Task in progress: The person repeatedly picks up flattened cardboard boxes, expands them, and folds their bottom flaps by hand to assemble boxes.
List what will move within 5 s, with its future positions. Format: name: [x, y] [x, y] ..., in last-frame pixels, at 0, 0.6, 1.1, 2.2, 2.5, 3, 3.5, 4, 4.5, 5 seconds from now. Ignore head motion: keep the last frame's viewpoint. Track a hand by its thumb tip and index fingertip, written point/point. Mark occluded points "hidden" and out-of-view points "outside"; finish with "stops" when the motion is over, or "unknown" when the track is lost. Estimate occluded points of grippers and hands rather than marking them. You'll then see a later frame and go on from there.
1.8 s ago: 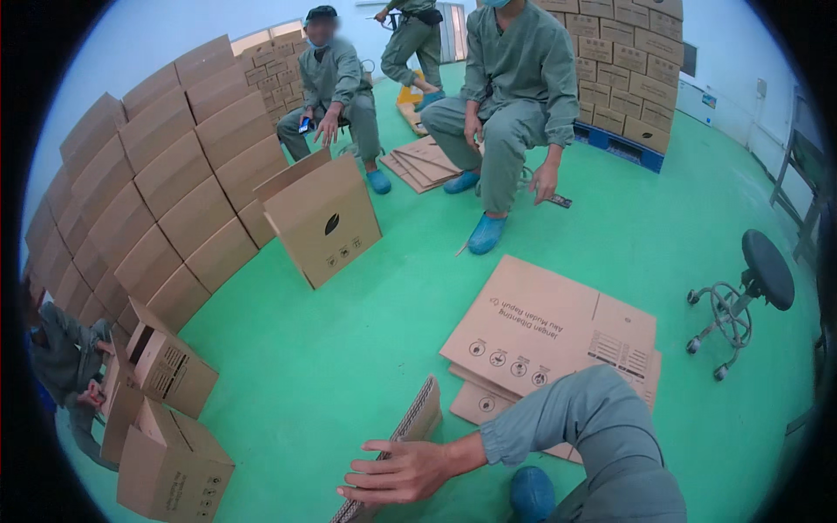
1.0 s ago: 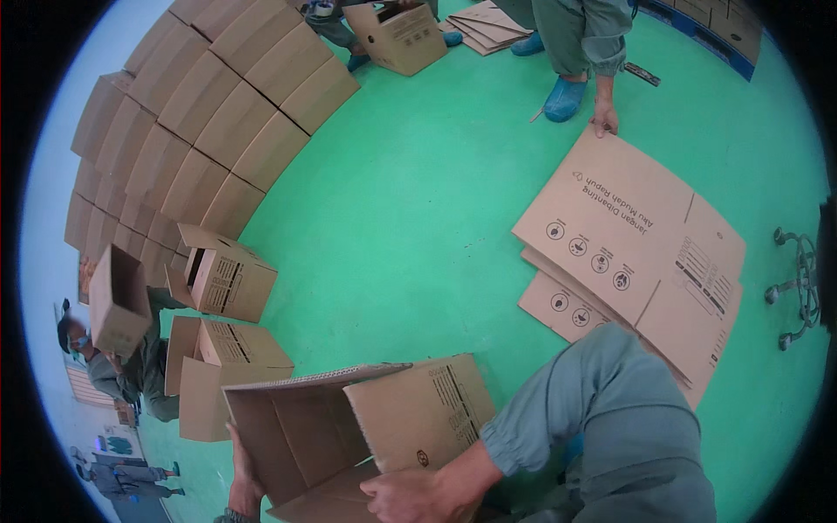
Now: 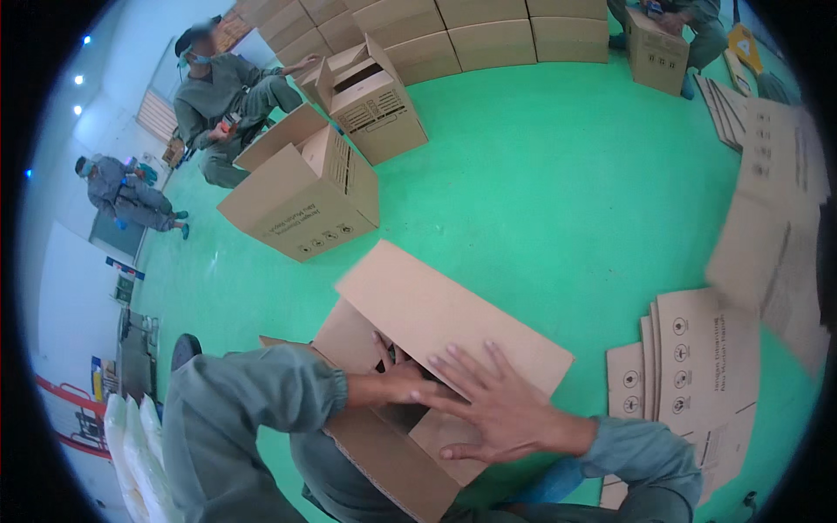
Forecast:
brown cardboard box: [425, 366] [425, 346] [403, 307] [422, 162] stops
brown cardboard box: [709, 373] [709, 373] [709, 373] [714, 375] [731, 326] [552, 307] [503, 296] [423, 342] [457, 353] [452, 381]
left hand: [454, 402]/[426, 351] [496, 396]/[515, 321] [455, 419]/[493, 375] [467, 305]/[482, 277] [490, 305]/[501, 260] [437, 308]/[408, 284] [393, 260]/[387, 264] [346, 249]/[347, 234] [448, 431]/[480, 434] [451, 450]/[492, 439]
right hand: [448, 441]/[428, 366] [476, 429]/[485, 347] [508, 366]/[529, 310] [711, 476]/[709, 486] [742, 482]/[746, 468] [727, 329]/[747, 313] [545, 347]/[554, 331] [442, 483]/[482, 478] [489, 349]/[492, 339] [508, 405]/[501, 336]

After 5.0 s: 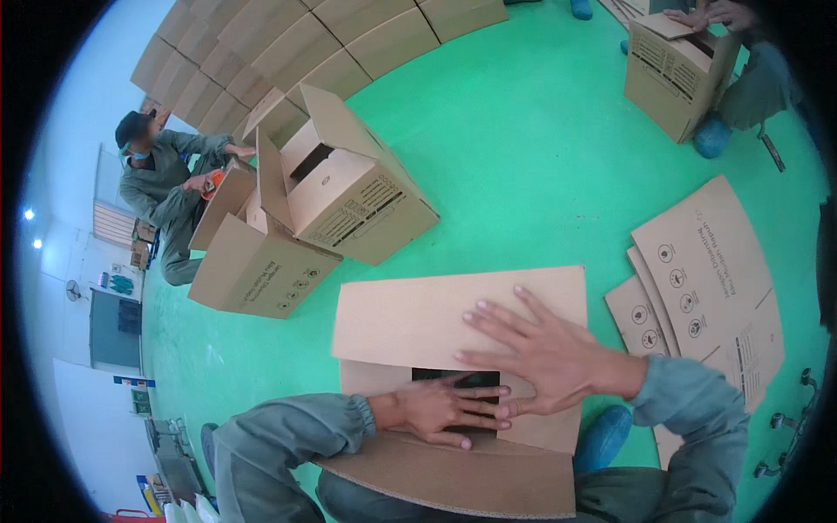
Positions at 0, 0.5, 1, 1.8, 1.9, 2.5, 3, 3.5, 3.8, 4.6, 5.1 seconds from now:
brown cardboard box: [458, 379] [455, 357] [459, 328] [320, 182] stops
brown cardboard box: [713, 281] [713, 281] [713, 281] [713, 281] [713, 297] [707, 282] [729, 271] [620, 242] [456, 333] [439, 368] [416, 353]
left hand: [470, 453]/[508, 428] [507, 421]/[518, 329] [534, 456]/[570, 442] [417, 299]/[408, 265] [429, 311]/[423, 280] [443, 323]/[438, 295] [487, 314]/[487, 282] [457, 249]/[408, 194] [366, 385]/[340, 368] [294, 351]/[274, 310] [345, 348]/[320, 315]
right hand: [496, 399]/[464, 331] [519, 289]/[529, 264] [546, 272]/[562, 257] [713, 365]/[722, 366] [721, 404]/[728, 410] [735, 384]/[723, 386] [744, 416]/[732, 414] [724, 348]/[719, 333] [605, 302]/[628, 278] [521, 452]/[561, 444] [468, 471]/[493, 457]

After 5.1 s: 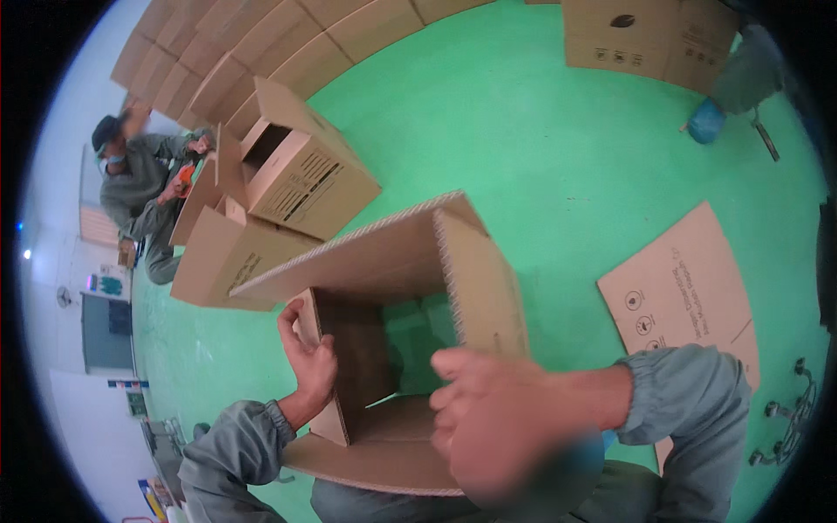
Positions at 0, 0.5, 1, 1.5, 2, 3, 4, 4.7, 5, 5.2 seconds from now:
brown cardboard box: [399, 343] [416, 346] [421, 352] [435, 353] [436, 384] [419, 364] [322, 207] [316, 247] stops
brown cardboard box: [683, 301] [683, 301] [683, 301] [683, 301] [683, 301] [683, 301] [686, 329] [705, 303] [626, 304] [551, 350]
left hand: [327, 338]/[301, 305] [429, 482]/[421, 396] [439, 485]/[375, 443] [472, 407]/[505, 364] [485, 440]/[501, 403] [515, 457]/[543, 435] [341, 229]/[339, 207] [490, 347]/[485, 321] [452, 374]/[397, 310] [392, 400]/[375, 358]
right hand: [455, 468]/[480, 454] [494, 464]/[518, 449] [450, 419]/[459, 410] [459, 454]/[428, 446] [449, 373]/[417, 318] [481, 277]/[496, 264] [698, 433]/[701, 451] [738, 417]/[726, 405] [747, 351]/[743, 325] [705, 307]/[710, 292]

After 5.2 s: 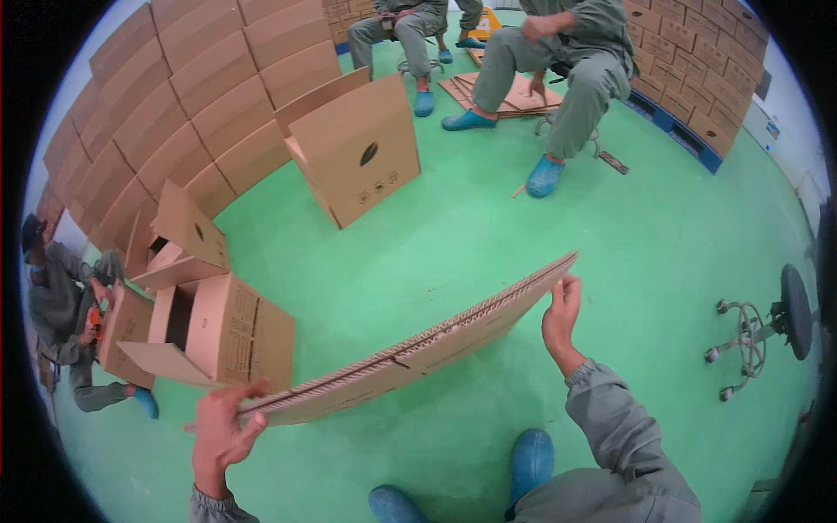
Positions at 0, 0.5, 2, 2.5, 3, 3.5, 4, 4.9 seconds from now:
brown cardboard box: [412, 356] [346, 363] [358, 455] [331, 444] [360, 412] [301, 385] [201, 365] [201, 365]
left hand: [271, 410]/[257, 385] [243, 363]/[235, 390] [421, 494]/[362, 446] [425, 465]/[400, 386] [423, 401]/[397, 357] [348, 373]/[328, 355] [405, 467]/[394, 440] outside
right hand: [561, 286]/[563, 275] [440, 342]/[439, 314] [405, 467]/[360, 406] [449, 394]/[411, 364] [473, 390]/[484, 375] [385, 347]/[381, 359] [301, 389]/[314, 387] [510, 270]/[516, 274]

